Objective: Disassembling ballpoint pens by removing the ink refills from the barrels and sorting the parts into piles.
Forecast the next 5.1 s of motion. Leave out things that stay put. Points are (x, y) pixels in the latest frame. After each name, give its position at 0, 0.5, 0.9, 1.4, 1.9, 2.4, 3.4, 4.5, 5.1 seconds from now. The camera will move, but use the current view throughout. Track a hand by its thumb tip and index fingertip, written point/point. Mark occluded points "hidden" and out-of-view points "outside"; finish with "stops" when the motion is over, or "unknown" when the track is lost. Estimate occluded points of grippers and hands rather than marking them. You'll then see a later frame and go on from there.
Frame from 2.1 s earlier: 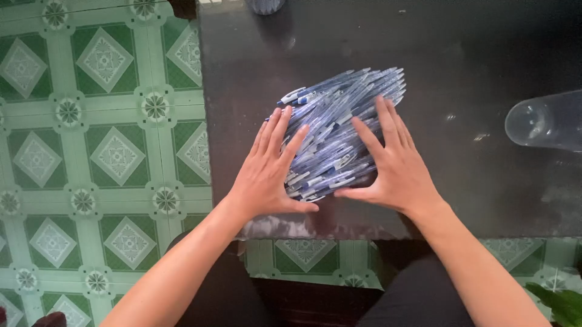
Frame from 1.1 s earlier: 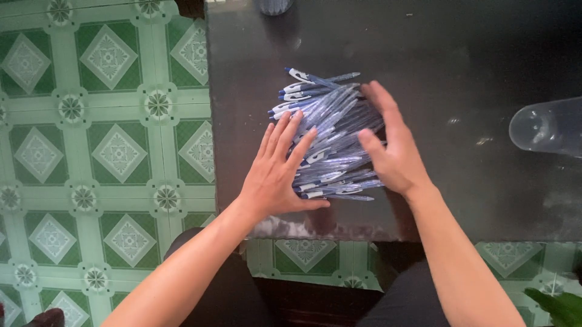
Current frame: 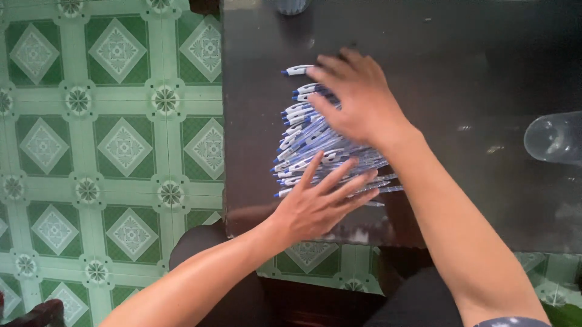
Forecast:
pile of blue ballpoint pens: (327, 138) (322, 122) (321, 88) (337, 70) stops
clear pen barrel with white clip: hidden (402, 166) (402, 166) (410, 161) (334, 158) (330, 150) (311, 129) (263, 123) (266, 117)
left hand: (346, 210)/(379, 190) (319, 180)/(356, 167) (326, 146)/(361, 132) (346, 122)/(356, 112) (338, 159)/(336, 148) (328, 162)/(330, 142) (307, 117)/(310, 120) (252, 102)/(263, 109) (293, 110)/(298, 107)
right hand: (312, 96)/(310, 72) (306, 107)/(304, 85) (314, 64)/(309, 48) (401, 155)/(399, 138) (333, 170)/(335, 155) (369, 145)/(364, 143) (340, 160)/(330, 170) (349, 158)/(340, 166) (354, 156)/(344, 160)

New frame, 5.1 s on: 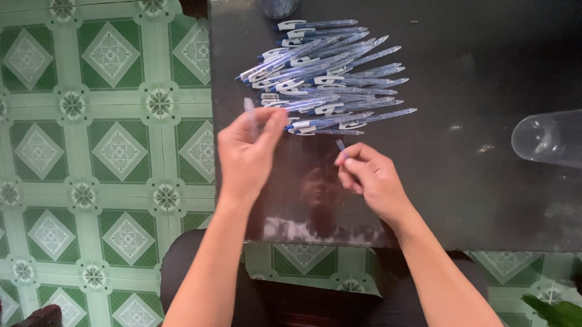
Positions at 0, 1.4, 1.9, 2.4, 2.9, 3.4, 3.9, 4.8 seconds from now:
clear pen barrel with white clip: (253, 125) (348, 149) (463, 89) (489, 56) (532, 41) (526, 51) stops
thin blue ink refill: (341, 146) (378, 144) (490, 137) (496, 73) (522, 44) (434, 36) (432, 53) (460, 78)
blue plastic pen plunger: hidden hidden (446, 169) hidden hidden hidden (446, 82) (456, 120)
left hand: (283, 116)/(288, 113) (339, 168)/(342, 152) (335, 153)/(336, 139) stops
right hand: (347, 160)/(337, 164) (356, 145)/(351, 144) (484, 111)/(483, 112) (494, 72)/(496, 91) (491, 57)/(499, 59) (457, 51)/(460, 24) (454, 91)/(450, 94) (462, 116)/(469, 108)

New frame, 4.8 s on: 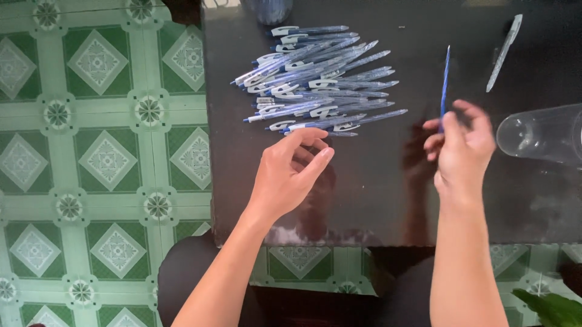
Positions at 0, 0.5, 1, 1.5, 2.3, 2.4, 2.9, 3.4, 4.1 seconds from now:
thin blue ink refill: (446, 77) (334, 142) (338, 150) (332, 175) (401, 143) (424, 130) (431, 132) (438, 133) (438, 133)
blue plastic pen plunger: (442, 118) (414, 131) (384, 145) (416, 131) (431, 146) (460, 142) (433, 121) (411, 44) (410, 52)
left hand: (329, 152)/(328, 140) (329, 150)/(334, 132) (333, 175)/(330, 167) (312, 194)/(313, 185) (329, 178)/(329, 175) (328, 175)/(329, 176) (327, 170)/(328, 176) (327, 166)/(328, 172) (311, 148)/(314, 151)
right hand: (448, 114)/(454, 106) (334, 162)/(329, 152) (364, 151)/(356, 142) (400, 134)/(395, 136) (407, 154)/(416, 150) (434, 147)/(440, 156) (423, 115)/(422, 120) (417, 45)/(426, 35) (453, 70)/(452, 80)

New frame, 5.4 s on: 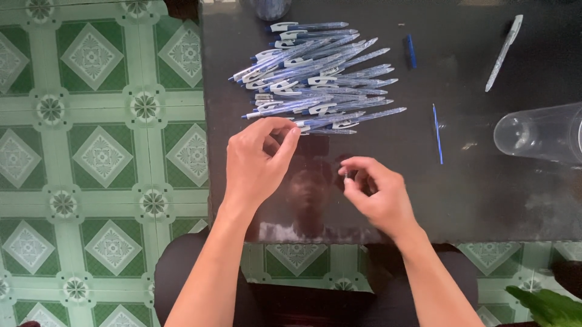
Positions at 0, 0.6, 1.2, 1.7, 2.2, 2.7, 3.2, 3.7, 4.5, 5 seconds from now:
clear pen barrel with white clip: hidden hidden (321, 121) (326, 120) (297, 134) (298, 134) (263, 119) (275, 125) (242, 120) (301, 145)
thin blue ink refill: hidden hidden hidden hidden hidden hidden (308, 140) (319, 149) (327, 140) (346, 154)
clear pen barrel with white clip: (323, 132) (323, 132) (318, 139) (325, 145) stops
left hand: (294, 130)/(294, 127) (297, 132)/(297, 128) (295, 145)/(294, 143) (317, 144)/(327, 136) (317, 139)/(327, 140) (296, 124)/(303, 130) (255, 106)/(268, 113) (273, 111)/(281, 116) (290, 121)/(291, 121) (336, 156)/(333, 154)

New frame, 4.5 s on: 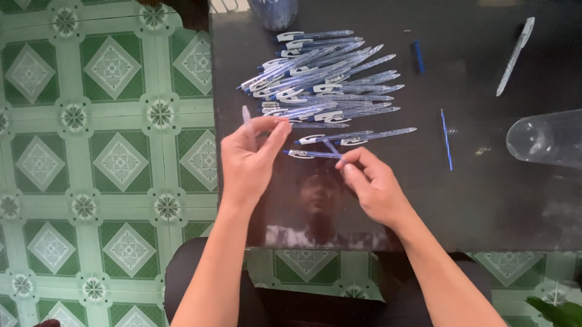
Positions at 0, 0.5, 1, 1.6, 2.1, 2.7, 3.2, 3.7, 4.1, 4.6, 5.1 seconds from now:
clear pen barrel with white clip: (249, 129) (310, 153) (290, 155) (282, 147) (278, 143) (322, 162) (313, 159) (334, 169) (507, 91) (508, 92) (510, 103)
thin blue ink refill: (333, 149) (350, 163) (336, 158) (320, 151) (465, 123) (474, 133) (474, 133) (474, 133) (474, 133) (474, 133) (449, 123)
blue plastic pen plunger: hidden hidden hidden hidden (500, 171) (359, 177) (374, 192) (374, 192) (374, 192) (381, 185) (357, 146)
left hand: (296, 130)/(297, 130) (342, 165)/(340, 163) (303, 134)/(319, 141) (316, 142)/(321, 141) (300, 131)/(311, 137) (351, 187)/(341, 176) (320, 146)/(337, 155) (332, 151)/(341, 137) (373, 202)/(366, 185) (366, 191)/(363, 190) (346, 160)/(349, 165)
right hand: (350, 167)/(337, 169) (363, 164)/(369, 166) outside/(571, 149) (341, 177)/(334, 184) (471, 157)/(469, 163) (365, 168)/(359, 166) (339, 186)/(343, 178) (330, 190)/(336, 172) (486, 120)/(471, 116) (514, 128)/(533, 105) (451, 143)/(451, 141)

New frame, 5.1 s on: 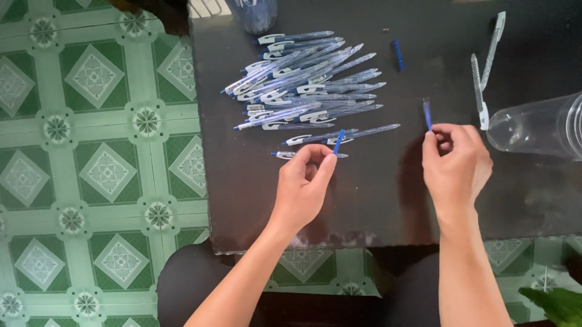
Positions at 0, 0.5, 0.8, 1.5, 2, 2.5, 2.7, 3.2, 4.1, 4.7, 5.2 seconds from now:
thin blue ink refill: (427, 116) (416, 137) stops
blue plastic pen plunger: (338, 143) (357, 157) (423, 46) (400, 47) stops
clear pen barrel with white clip: (309, 155) (309, 155) (309, 155) (309, 158) (300, 135) (296, 143) (297, 142) (264, 133) (261, 141) (281, 135) (310, 160)
thin blue ink refill: hidden hidden hidden hidden hidden hidden hidden (319, 161) (308, 151) (359, 156) hidden
left hand: (331, 157)/(335, 162) (344, 171)/(347, 166) (344, 168)/(348, 156) (297, 165)/(300, 157) (312, 148)/(317, 136) (292, 133)/(300, 129) (293, 134)/(301, 132) (256, 120)/(260, 127) (297, 137)/(297, 127) (314, 154)/(313, 150) (338, 178)/(336, 179)
right hand: (433, 136)/(432, 134) (357, 158)/(354, 159) (419, 58)/(418, 64) (339, 162)/(339, 156) (338, 167)/(326, 175) (339, 167)/(324, 187) (339, 167)/(328, 189) (334, 167)/(327, 177) (335, 174)/(321, 183) (344, 167)/(334, 162) (373, 175)/(366, 162)

